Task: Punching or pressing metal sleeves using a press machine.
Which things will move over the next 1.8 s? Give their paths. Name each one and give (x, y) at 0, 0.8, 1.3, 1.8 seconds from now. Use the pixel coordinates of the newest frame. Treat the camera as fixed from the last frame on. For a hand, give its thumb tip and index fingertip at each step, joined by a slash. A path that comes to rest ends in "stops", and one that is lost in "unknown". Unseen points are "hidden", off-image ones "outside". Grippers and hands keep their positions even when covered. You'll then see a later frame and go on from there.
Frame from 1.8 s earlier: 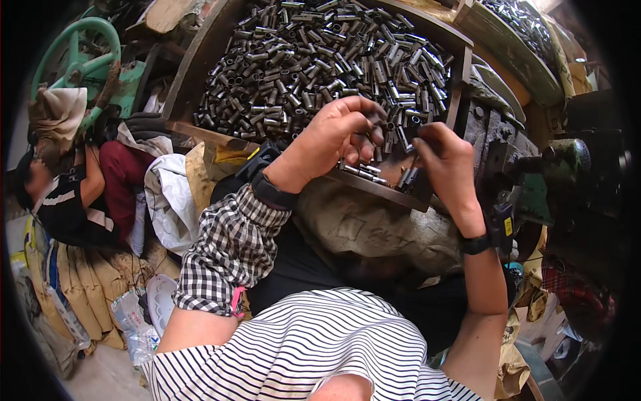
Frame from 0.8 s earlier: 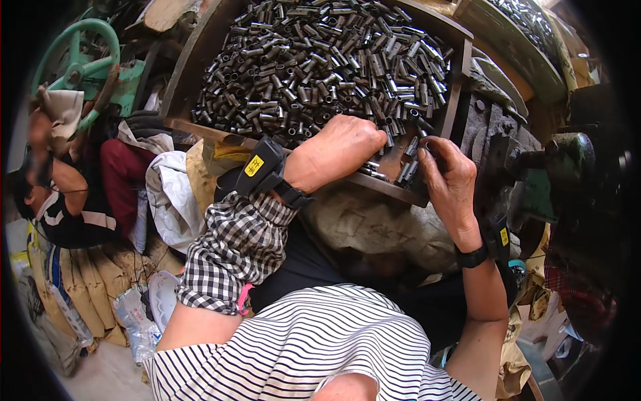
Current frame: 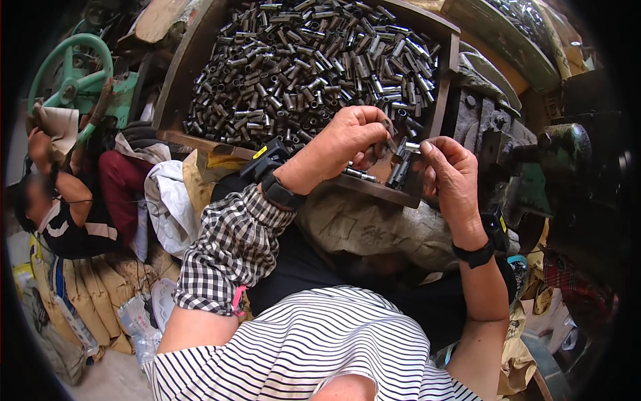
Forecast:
bunch of dark metal sleeves: (386, 138) (398, 130) (396, 134) (397, 140)
left hand: (388, 133)/(391, 134) (400, 135)/(405, 136) (401, 135)/(403, 141) (409, 142)/(409, 148)

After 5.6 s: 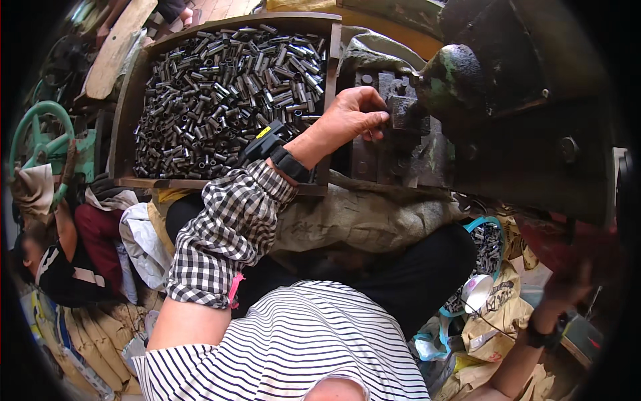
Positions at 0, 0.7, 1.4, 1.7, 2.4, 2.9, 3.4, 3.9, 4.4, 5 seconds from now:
bunch of dark metal sleeves: hidden hidden hidden hidden hidden (288, 139) (294, 142) (294, 144) (289, 170) hidden
shiny metal sleeve: hidden hidden hidden (298, 143) (307, 146) (307, 145) (306, 144) (304, 145) (299, 165) hidden
left hand: (393, 115)/(391, 113) (284, 145)/(284, 134) (275, 166)/(271, 158) (274, 156)/(268, 150) (279, 166)/(271, 154) (291, 141)/(294, 134) (288, 139)/(298, 136) (288, 141)/(298, 137) (294, 182)/(310, 158) (282, 156)/(271, 151)
right hand: (586, 258)/(608, 250) (576, 302)/(599, 308) (300, 141)/(299, 136) (301, 147)/(305, 138) (305, 152)/(308, 150) (310, 150)/(307, 142) (314, 142)/(311, 142) (316, 140)/(316, 137) (298, 164)/(301, 151) (306, 165)/(304, 164)

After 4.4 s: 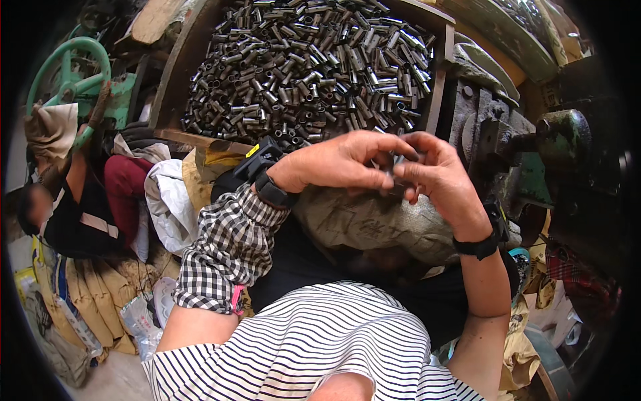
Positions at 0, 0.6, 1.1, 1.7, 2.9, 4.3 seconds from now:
bunch of dark metal sleeves: (387, 166) hidden hidden (389, 134) (394, 143) (393, 135)
left hand: (394, 183)/(410, 159) (367, 146)/(356, 137) (360, 147)/(358, 142) (400, 145)/(400, 145) (406, 150)/(410, 144) (398, 141)/(398, 137)
right hand: (401, 163)/(398, 148) (392, 163)/(390, 161) (395, 166)/(385, 159) (413, 155)/(409, 145) (432, 149)/(430, 152) (429, 159)/(434, 157)

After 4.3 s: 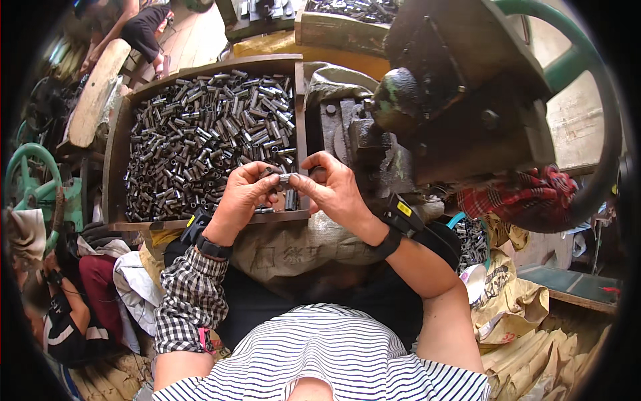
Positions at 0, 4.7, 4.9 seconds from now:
left hand: (277, 177)/(278, 175) (260, 170)/(259, 164) (255, 187)/(255, 178)

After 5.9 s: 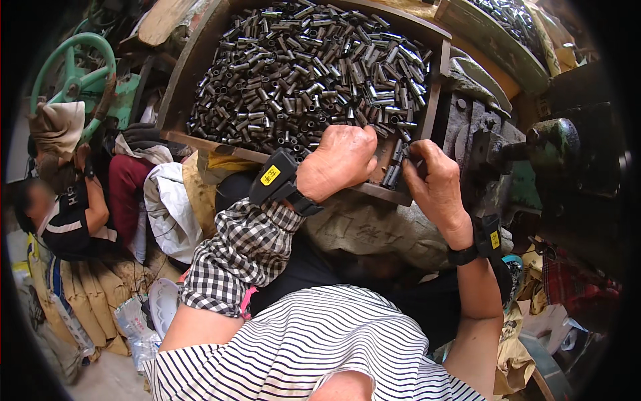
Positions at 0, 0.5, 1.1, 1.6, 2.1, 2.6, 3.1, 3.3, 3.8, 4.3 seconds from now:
bunch of dark metal sleeves: hidden hidden (392, 143) (402, 147) (405, 149) (404, 180) (349, 111) (348, 129) (361, 129) (374, 130)
shiny metal sleeve: hidden (407, 152) (412, 154) (412, 154) (413, 154) (408, 192) hidden hidden hidden hidden
shiny metal sleeve: hidden hidden hidden hidden hidden hidden hidden hidden (404, 126) (407, 149)
left hand: (369, 154)/(360, 145) (374, 153)/(365, 144) (383, 133)/(395, 137) (399, 138)/(402, 141) (402, 141)/(404, 145) (405, 203)/(413, 184) (345, 120)/(359, 108) (346, 136)/(354, 127) (346, 136)/(350, 134) (383, 139)/(377, 135)
right hand: (411, 161)/(417, 149) (411, 163)/(416, 149) (421, 157)/(416, 158) (423, 153)/(418, 154) (428, 153)/(426, 153) (419, 186)/(413, 172) (408, 126)/(407, 123) (410, 124)/(409, 121) (408, 134)/(414, 127) (407, 159)/(409, 150)

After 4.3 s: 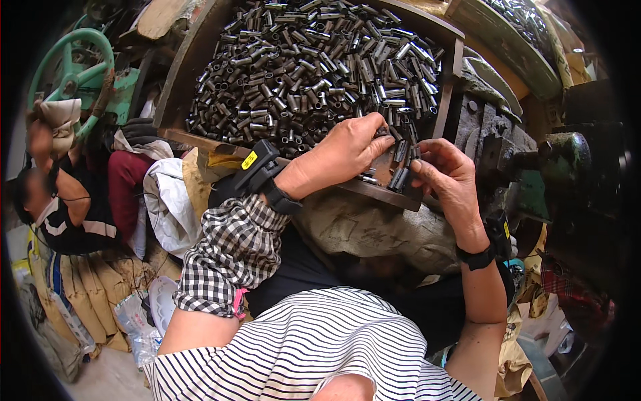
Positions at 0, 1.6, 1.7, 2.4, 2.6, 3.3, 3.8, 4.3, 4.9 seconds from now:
bunch of dark metal sleeves: (383, 130) hidden hidden (333, 106) (361, 138) (391, 140) (395, 132) (395, 129) (400, 139)
shiny metal sleeve: (417, 152) (415, 177) (414, 180) hidden hidden hidden hidden hidden hidden
shiny metal sleeve: hidden hidden hidden (417, 92) (422, 119) (416, 157) (417, 153) (433, 154) (422, 155)
left hand: (391, 141)/(385, 136) (411, 176)/(436, 149) (404, 176)/(432, 151) (350, 115)/(349, 108) (367, 145)/(363, 134) (395, 154)/(394, 146) (398, 140)/(405, 138) (400, 139)/(407, 139) (412, 152)/(411, 148)
right hand: (416, 162)/(418, 153) (422, 169)/(425, 162) (422, 168)/(424, 162) (420, 116)/(418, 111) (416, 121)/(422, 116) (426, 156)/(420, 157) (420, 160)/(415, 158) (438, 149)/(435, 147) (440, 151)/(434, 154)

